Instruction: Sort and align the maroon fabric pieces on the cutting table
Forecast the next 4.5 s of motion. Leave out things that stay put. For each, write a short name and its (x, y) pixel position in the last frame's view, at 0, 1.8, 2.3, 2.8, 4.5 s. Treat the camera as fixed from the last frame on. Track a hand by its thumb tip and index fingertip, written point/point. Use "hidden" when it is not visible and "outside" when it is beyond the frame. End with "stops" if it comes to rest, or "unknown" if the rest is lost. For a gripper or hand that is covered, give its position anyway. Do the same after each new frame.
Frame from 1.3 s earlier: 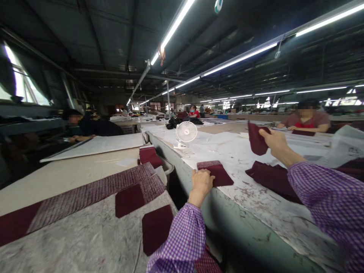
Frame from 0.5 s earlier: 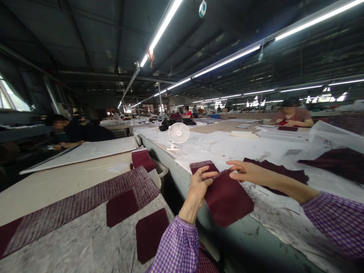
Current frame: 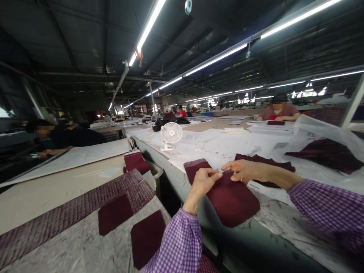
maroon fabric pocket piece: (232, 199) (232, 194) (229, 195) (227, 194) (249, 165)
left hand: (222, 174)/(221, 175) (219, 179)/(230, 181) (208, 179)/(215, 180) (206, 179)/(212, 181) (202, 179)/(206, 181)
right hand: (232, 179)/(222, 171) (240, 177)/(235, 180) (233, 180)/(227, 183) (233, 178)/(216, 180) (251, 159)/(250, 159)

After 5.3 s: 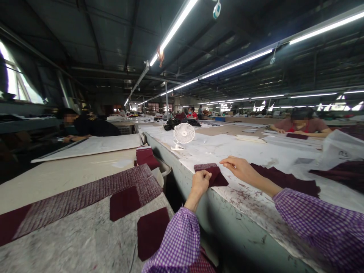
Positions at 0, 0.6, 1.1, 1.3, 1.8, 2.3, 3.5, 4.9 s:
maroon fabric pocket piece: (212, 174) (210, 170) (208, 169) (198, 167) (181, 160) (248, 209) (248, 205) (242, 205)
left hand: (210, 174)/(212, 179) (216, 175)/(212, 177) (210, 173)/(212, 180) (190, 164)/(192, 173) (186, 166)/(188, 171) (230, 178)/(229, 185) (232, 187)/(237, 189) (218, 187)/(222, 189)
right hand: (224, 164)/(219, 165) (216, 179)/(217, 181) (215, 180)/(211, 175) (215, 180)/(211, 173) (215, 173)/(212, 171) (236, 188)/(226, 174) (246, 184)/(244, 188) (243, 190)/(232, 189)

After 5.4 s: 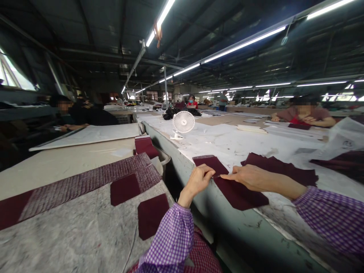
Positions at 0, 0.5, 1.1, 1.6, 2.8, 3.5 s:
maroon fabric pocket piece: (240, 193) (239, 192) (251, 176) (265, 168) (270, 164) (270, 164)
maroon fabric pocket piece: (209, 163) (209, 163) (209, 163) (210, 161) hidden (229, 178)
left hand: (215, 172)/(217, 175) (210, 175)/(213, 177) (212, 177)/(214, 172) (211, 165)/(213, 168) unknown
right hand: (240, 176)/(220, 176) (238, 174)/(215, 176) (247, 164)/(247, 165) (265, 160)/(260, 153) (218, 168)/(213, 166) (236, 175)/(225, 164)

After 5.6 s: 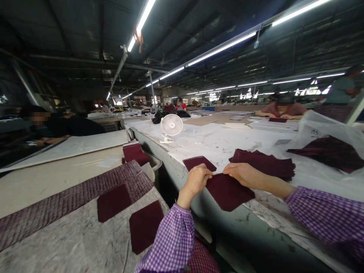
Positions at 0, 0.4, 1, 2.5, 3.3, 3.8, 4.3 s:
maroon fabric pocket piece: (229, 192) (230, 192) (230, 190) (228, 191) (254, 159) stops
maroon fabric pocket piece: (198, 163) (198, 163) (198, 163) (198, 163) (203, 162) (213, 159) (210, 189)
left hand: (210, 174)/(215, 176) (210, 175)/(214, 179) (203, 178)/(205, 179) (205, 178)/(203, 182) (202, 168)/(204, 172) (199, 163)/(196, 176) unknown

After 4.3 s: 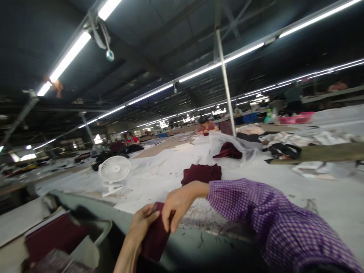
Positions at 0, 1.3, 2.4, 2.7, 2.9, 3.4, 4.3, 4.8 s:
maroon fabric pocket piece: (156, 234) (183, 218) (180, 220) (180, 222) (177, 223) (181, 211) stops
right hand: (173, 231)/(172, 230) (180, 193)/(179, 197) (180, 199)/(176, 205) (178, 200)/(168, 208) (178, 200)/(165, 210) (185, 192)/(172, 201) (175, 203)/(168, 202) (176, 204)/(168, 207)

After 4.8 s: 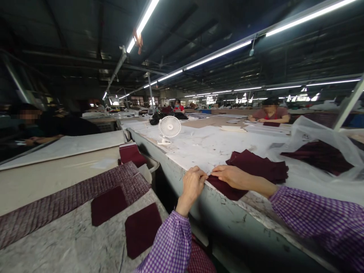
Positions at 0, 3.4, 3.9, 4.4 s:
short fanned stack of maroon fabric pieces: (119, 199) (119, 199) (120, 196) (108, 204)
left hand: (205, 177)/(208, 179) (109, 198)/(115, 195) (129, 206)/(130, 200) (132, 204)/(129, 201)
right hand: (219, 177)/(210, 176) (145, 183)/(147, 180) (147, 183)/(149, 182) (134, 179)/(136, 178)

